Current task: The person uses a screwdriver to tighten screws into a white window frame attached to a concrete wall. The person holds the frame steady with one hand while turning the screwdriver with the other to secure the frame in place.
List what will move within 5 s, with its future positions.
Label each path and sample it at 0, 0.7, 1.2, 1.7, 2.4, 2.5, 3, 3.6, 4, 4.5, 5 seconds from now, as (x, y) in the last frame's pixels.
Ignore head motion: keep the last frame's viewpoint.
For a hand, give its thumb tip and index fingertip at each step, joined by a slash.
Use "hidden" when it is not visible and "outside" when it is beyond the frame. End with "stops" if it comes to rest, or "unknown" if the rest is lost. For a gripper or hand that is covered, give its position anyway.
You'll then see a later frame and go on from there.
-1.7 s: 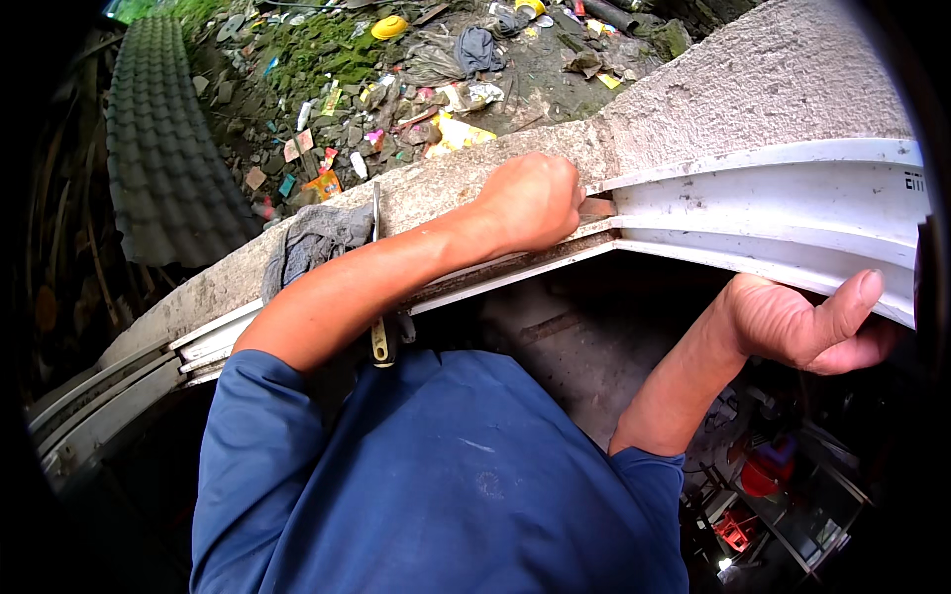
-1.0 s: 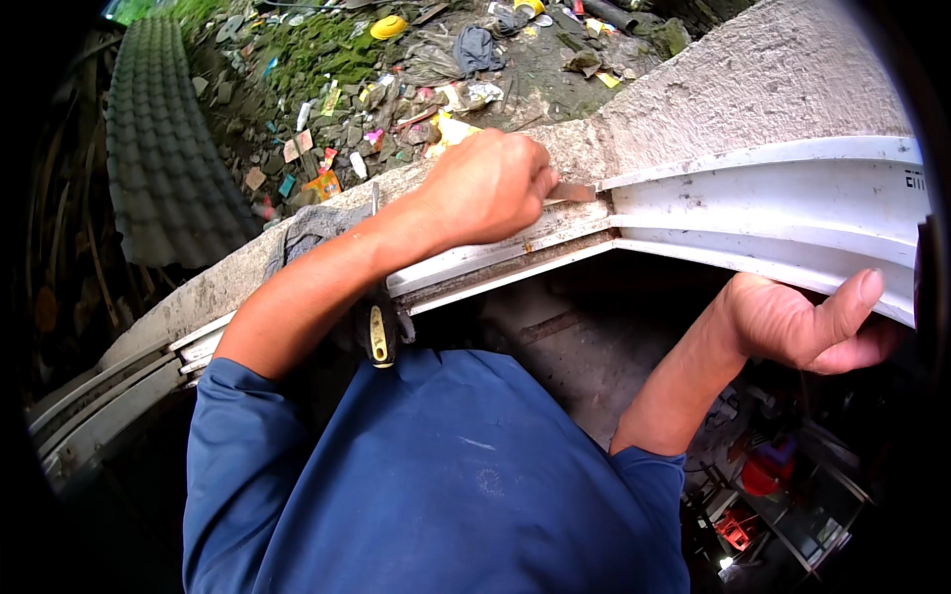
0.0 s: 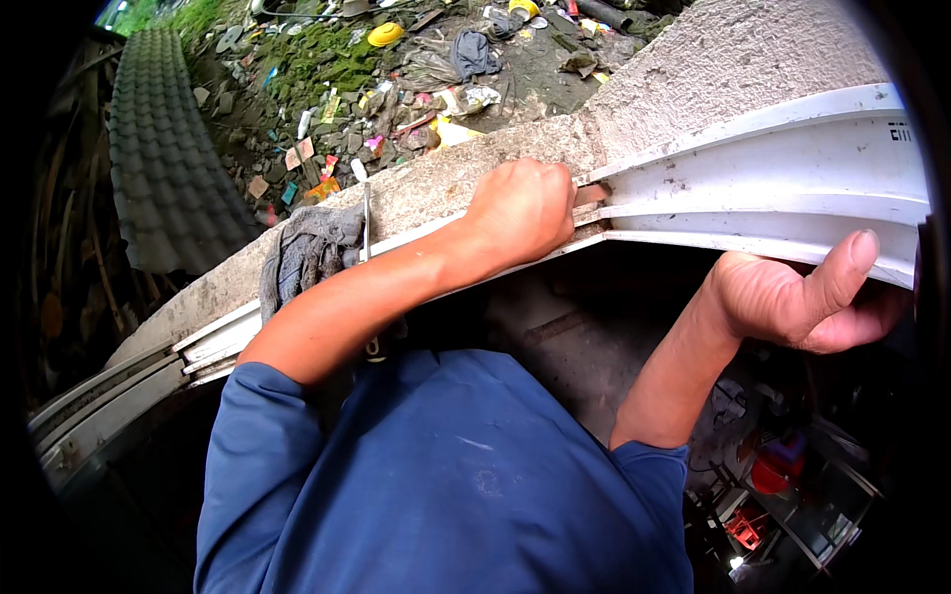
small scraper with rusty flat blade: (584, 195) (451, 258) (428, 293) (438, 337) (530, 292) (554, 283) (498, 298) (454, 274) (451, 276) (461, 270) (477, 271)
left hand: (569, 191)/(545, 204) (425, 261)/(408, 265) (424, 310)/(419, 283) (435, 354)/(429, 296) (414, 344)/(428, 332) (413, 343)/(428, 332) (410, 342)/(426, 333) (401, 346)/(413, 341) (432, 297)/(441, 251) (439, 291)/(444, 264) (449, 296)/(439, 277)
right hand: (869, 234)/(909, 247) (864, 214)/(909, 238) (437, 329)/(432, 285) (438, 315)/(441, 299) (531, 293)/(527, 275) (551, 283)/(549, 267) (493, 295)/(493, 281) (470, 279)/(466, 264) (471, 275)/(465, 262) (473, 272)/(475, 258) (398, 354)/(439, 333)

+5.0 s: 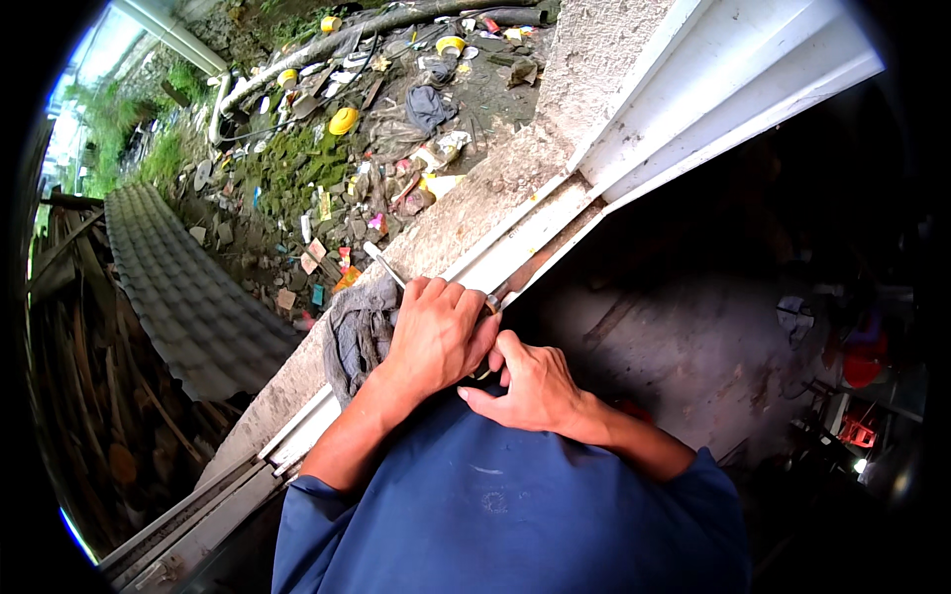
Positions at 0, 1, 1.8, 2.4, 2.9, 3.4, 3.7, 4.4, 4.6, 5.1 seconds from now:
small scraper with rusty flat blade: (507, 291) (519, 276) (530, 270) (532, 268) (534, 269) (532, 268) (533, 268) (534, 267) stops
black and yellow screwdriver: (398, 279) (528, 358) (613, 231) (602, 239) (614, 237) (570, 269) (594, 241) (598, 228) (588, 236) (576, 250)
left hand: (492, 321)/(477, 309) (500, 313)/(483, 307) (516, 300)/(498, 299) stops
right hand: (468, 389)/(496, 358) (577, 386)/(573, 350) (629, 244)/(652, 214) (605, 247)/(631, 228) (634, 226)/(655, 224) (595, 276)/(618, 251) (607, 243)/(631, 226) (595, 210)/(622, 210) (590, 221)/(617, 219) (590, 244)/(617, 234)

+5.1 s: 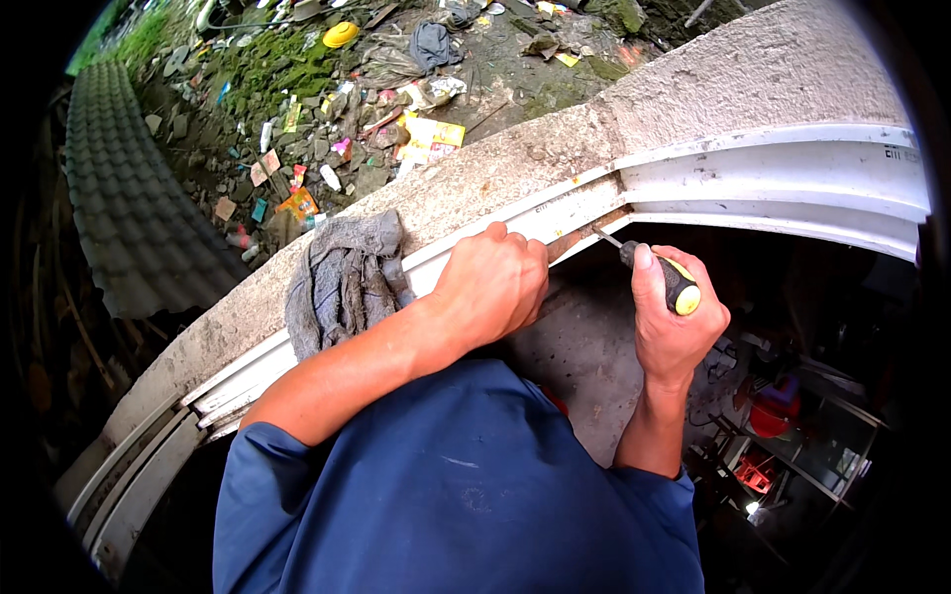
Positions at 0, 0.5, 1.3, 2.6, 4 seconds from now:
small scraper with rusty flat blade: (559, 248) (565, 247) (568, 231) (446, 143) (546, 252)
left hand: (537, 272)/(518, 272) (544, 273)/(524, 276) (543, 257)/(522, 258) (427, 173)/(417, 160) (527, 270)/(507, 278)
right hand: (635, 252)/(659, 250) (639, 261)/(664, 257) (663, 260)/(679, 259) (642, 256)/(665, 241) (625, 275)/(647, 260)

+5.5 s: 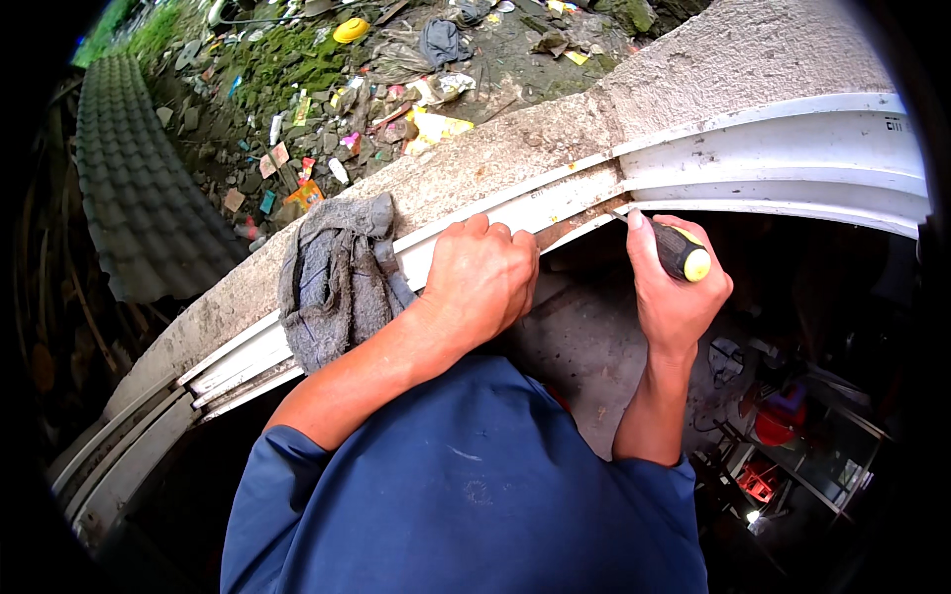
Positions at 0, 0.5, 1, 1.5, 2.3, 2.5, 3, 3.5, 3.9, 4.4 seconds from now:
small scraper with rusty flat blade: (548, 236) (549, 235) (548, 236) (547, 237) (547, 236) (548, 236) (557, 233) (568, 227) stops
black and yellow screwdriver: (658, 238) (659, 233) (670, 242) (655, 246) (661, 248) (670, 254) (653, 247) (665, 247) (672, 254) (682, 263)
right hand: (634, 217)/(657, 221) (634, 211)/(654, 219) (646, 225)/(670, 222) (640, 248)/(665, 232) (650, 246)/(671, 234) (654, 244)/(674, 235) (635, 234)/(655, 230) (651, 237)/(670, 232) (662, 246)/(680, 239) (674, 260)/(690, 249)

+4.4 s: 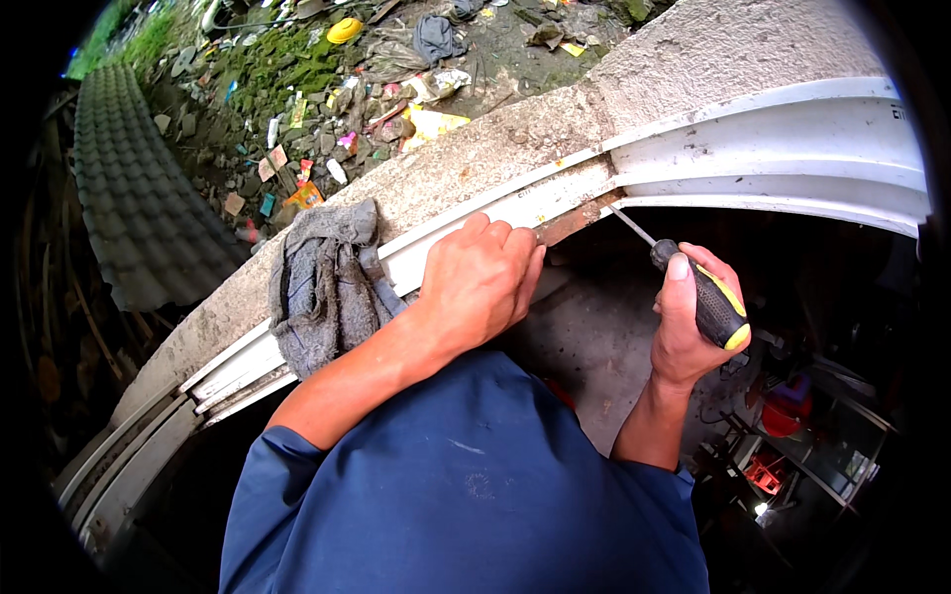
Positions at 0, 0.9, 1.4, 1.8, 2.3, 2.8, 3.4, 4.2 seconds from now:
small scraper with rusty flat blade: (556, 230) (341, 147) (523, 225) (536, 237) (528, 238) (543, 232) (554, 225) (556, 225)
black and yellow screwdriver: (676, 263) (668, 258) (652, 255) (654, 272) (659, 245) stops
left hand: (534, 254)/(520, 256) (327, 165)/(315, 168) (497, 241)/(486, 234) (515, 257)/(499, 256) (509, 259)/(490, 268) (525, 249)/(507, 257) stops
right hand: (668, 260)/(684, 248) (658, 256)/(674, 246) (635, 257)/(662, 239) (644, 275)/(666, 255) (643, 242)/(667, 228) (639, 234)/(663, 224) (646, 225)/(662, 223) (637, 227)/(661, 224)

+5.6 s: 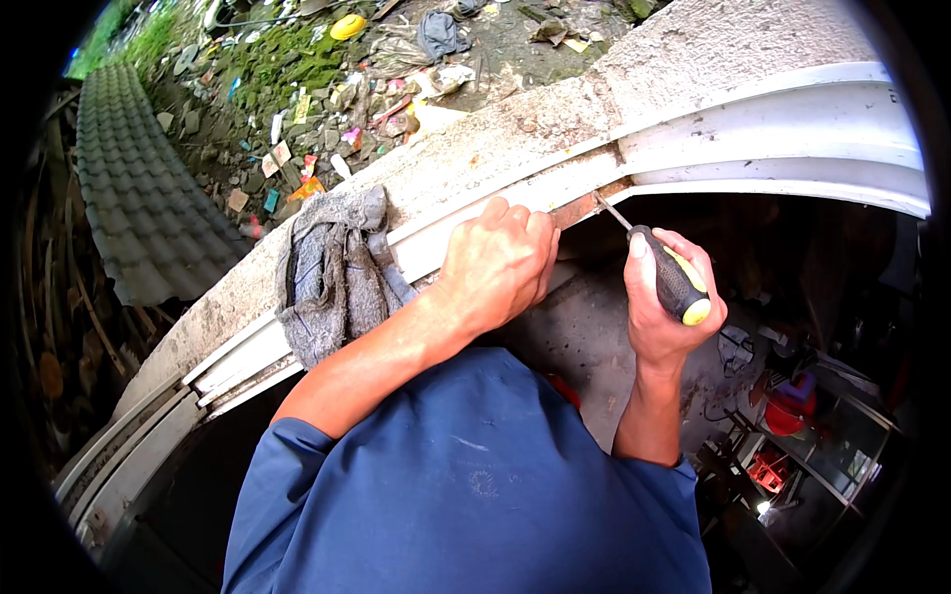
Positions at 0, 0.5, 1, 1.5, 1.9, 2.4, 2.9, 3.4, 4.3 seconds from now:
small scraper with rusty flat blade: (565, 215) (552, 213) (397, 139) (520, 234) (540, 225) (570, 213) stops
black and yellow screwdriver: (651, 247) (662, 253) (685, 254) (674, 237) (676, 230) (673, 229) (678, 230) (673, 232) (661, 230)
left hand: (549, 237)/(532, 242) (528, 236)/(519, 236) (381, 155)/(365, 164) (498, 255)/(477, 261) (522, 246)/(502, 253) (550, 232)/(531, 239) stops
right hand: (633, 241)/(661, 234) (647, 253)/(676, 239) (673, 250)/(694, 240) (659, 225)/(676, 218) (660, 214)/(676, 210) (656, 211)/(674, 209) (661, 218)/(682, 215) (656, 225)/(677, 216) (646, 221)/(668, 214)

